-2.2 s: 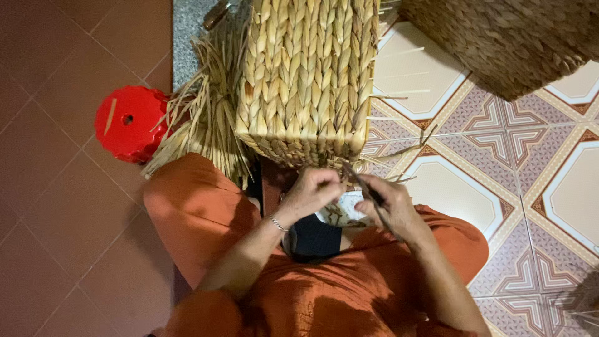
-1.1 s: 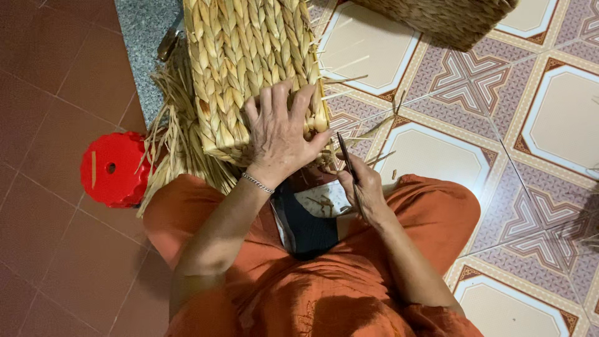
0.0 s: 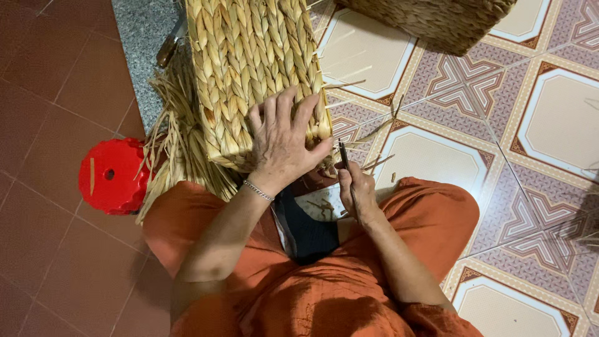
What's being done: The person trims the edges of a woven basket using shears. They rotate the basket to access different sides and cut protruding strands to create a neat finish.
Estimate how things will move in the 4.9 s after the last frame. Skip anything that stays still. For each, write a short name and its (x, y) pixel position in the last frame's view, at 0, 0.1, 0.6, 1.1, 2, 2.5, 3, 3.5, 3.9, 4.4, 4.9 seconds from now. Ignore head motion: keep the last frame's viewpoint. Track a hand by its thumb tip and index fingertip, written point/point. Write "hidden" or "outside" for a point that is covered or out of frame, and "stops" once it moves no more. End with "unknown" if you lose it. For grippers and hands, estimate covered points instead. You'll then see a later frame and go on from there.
light woven basket: (258, 77) (258, 76) (258, 75) (259, 76) (263, 63) (261, 63) (263, 64) (262, 61) (261, 61) (262, 58) (265, 57)
dark metal shears: (347, 172) (347, 171) (347, 167) (350, 168) (364, 148) (359, 154) (351, 139) (354, 127) (350, 120) (355, 114) (349, 106)
left hand: (327, 140)/(313, 95) (328, 141)/(314, 94) (328, 140)/(315, 94) (328, 137)/(315, 95) (325, 147)/(319, 100) (323, 147)/(325, 105) (324, 147)/(328, 110) (325, 149)/(319, 103) stops
right hand: (341, 169)/(339, 165) (341, 168)/(339, 164) (343, 162)/(341, 159) (342, 170)/(347, 153) (357, 144)/(353, 137) (352, 149)/(350, 144) (346, 138)/(345, 140) (346, 128)/(347, 118) (345, 119)/(347, 128) (348, 114)/(349, 113) (342, 103)/(342, 111)

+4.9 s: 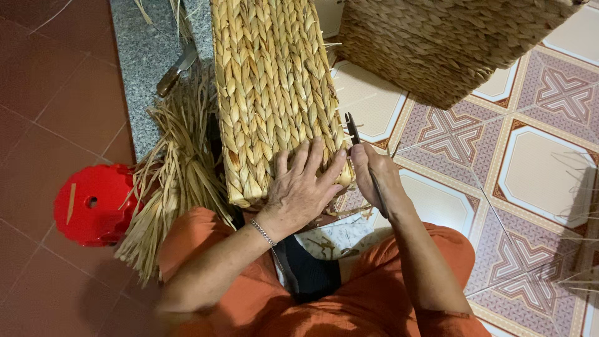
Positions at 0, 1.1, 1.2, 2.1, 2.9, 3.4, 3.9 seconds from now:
dark metal shears: (361, 150) (361, 132) (361, 132) (360, 122) (352, 90) (350, 84) (352, 83)
right hand: (357, 147)/(353, 152) (359, 123)/(355, 140) (361, 123)/(355, 144) (359, 105)/(348, 128) (350, 73)/(338, 96) (345, 61)/(337, 89) (350, 55)/(343, 92)

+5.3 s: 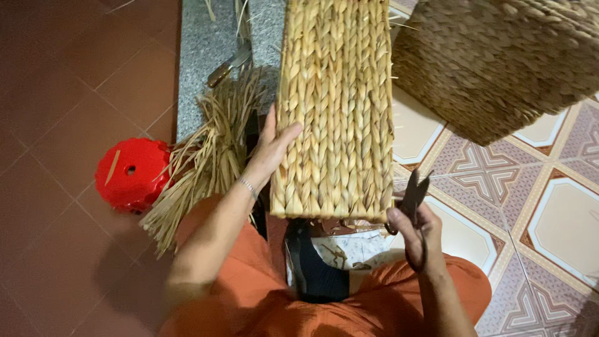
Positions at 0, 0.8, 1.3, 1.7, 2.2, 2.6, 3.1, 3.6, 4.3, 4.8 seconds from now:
light woven basket: (335, 108) (343, 147) (347, 155) (350, 87) (367, 96) (374, 99) (374, 101) (373, 99) (376, 109) (385, 122)
dark metal shears: (410, 211) (404, 290) (407, 289) (414, 236) (411, 225) (447, 199) (447, 197) (444, 207) (495, 217) (505, 206)
left hand: (299, 125)/(273, 103) (289, 4)/outside outside outside (300, 122)/(279, 81) (310, 150)/(290, 109) (309, 167)/(291, 121) (312, 173)/(290, 126) (314, 188)/(295, 144) (325, 217)/(310, 176)
right hand: (392, 211)/(393, 200) (387, 288)/(392, 269) (387, 292)/(388, 274) (402, 231)/(406, 222) (405, 215)/(403, 213) (441, 198)/(434, 180) (442, 196)/(434, 179) (440, 200)/(426, 193) (542, 224)/(463, 187) (510, 211)/(477, 194)

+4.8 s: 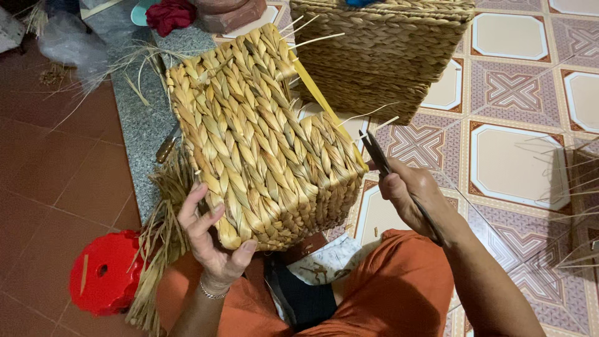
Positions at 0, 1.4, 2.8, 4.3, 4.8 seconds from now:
light woven basket: (267, 142) (271, 147) (271, 141) (285, 135) (283, 146)
dark metal shears: (388, 173) (377, 156) (395, 158) (398, 189) (392, 188)
left hand: (249, 238)/(218, 207) (256, 247)/(226, 215) (151, 140)/(159, 124) (197, 81)/(192, 70) (246, 226)/(223, 211)
right hand: (387, 175)/(372, 172) (382, 151)/(379, 174) (382, 155)/(382, 166) (392, 186)/(383, 181) (384, 186)/(377, 182)

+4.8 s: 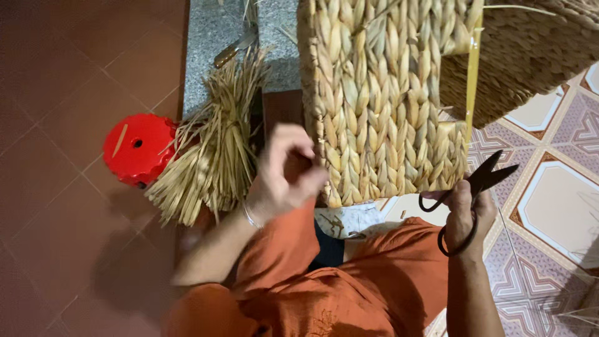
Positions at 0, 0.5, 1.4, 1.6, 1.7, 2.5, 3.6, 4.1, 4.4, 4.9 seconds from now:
dark metal shears: (470, 189) (498, 225) (355, 215) (354, 213) (354, 214) (351, 217) (401, 227) (392, 221) (389, 206) (386, 207)
left hand: (325, 165)/(311, 141) (315, 175)/(306, 170) (316, 181)/(309, 174) (313, 180)/(306, 176) (313, 182)/(305, 178) (311, 185)/(304, 182) (362, 188)/(355, 159) (353, 169)/(353, 164) (353, 172)/(352, 167) (349, 174)/(348, 169)
right hand: (464, 184)/(454, 177) (503, 222)/(481, 202) (358, 200)/(337, 225) (354, 195)/(335, 224) (353, 194)/(334, 224) (359, 194)/(334, 226) (423, 215)/(372, 222) (407, 196)/(362, 223) (402, 177)/(357, 208) (402, 181)/(358, 212)

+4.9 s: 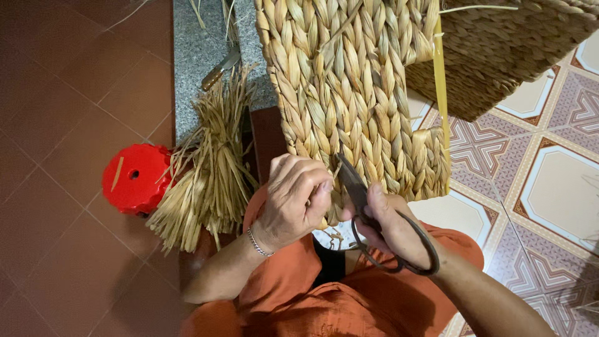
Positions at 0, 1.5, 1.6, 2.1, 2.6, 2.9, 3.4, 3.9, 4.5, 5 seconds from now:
dark metal shears: (371, 211) (474, 206) (470, 206) (403, 218) (382, 203) (378, 200) (377, 195) (376, 197) (478, 195) (461, 199)
left hand: (328, 183)/(325, 179) (340, 170)/(337, 148) (342, 161)/(338, 146) (336, 160)/(336, 150) (339, 158)/(338, 152) (339, 156)/(338, 151) (338, 156)/(337, 154) (339, 161)/(338, 161) (325, 155)/(326, 147) (354, 140)/(369, 117)
right hand: (381, 183)/(346, 218) (450, 200)/(452, 191) (443, 201)/(449, 192) (413, 203)/(372, 210) (385, 181)/(360, 213) (377, 175)/(354, 211) (372, 175)/(361, 214) (375, 174)/(361, 214) (439, 196)/(452, 177) (433, 200)/(437, 196)

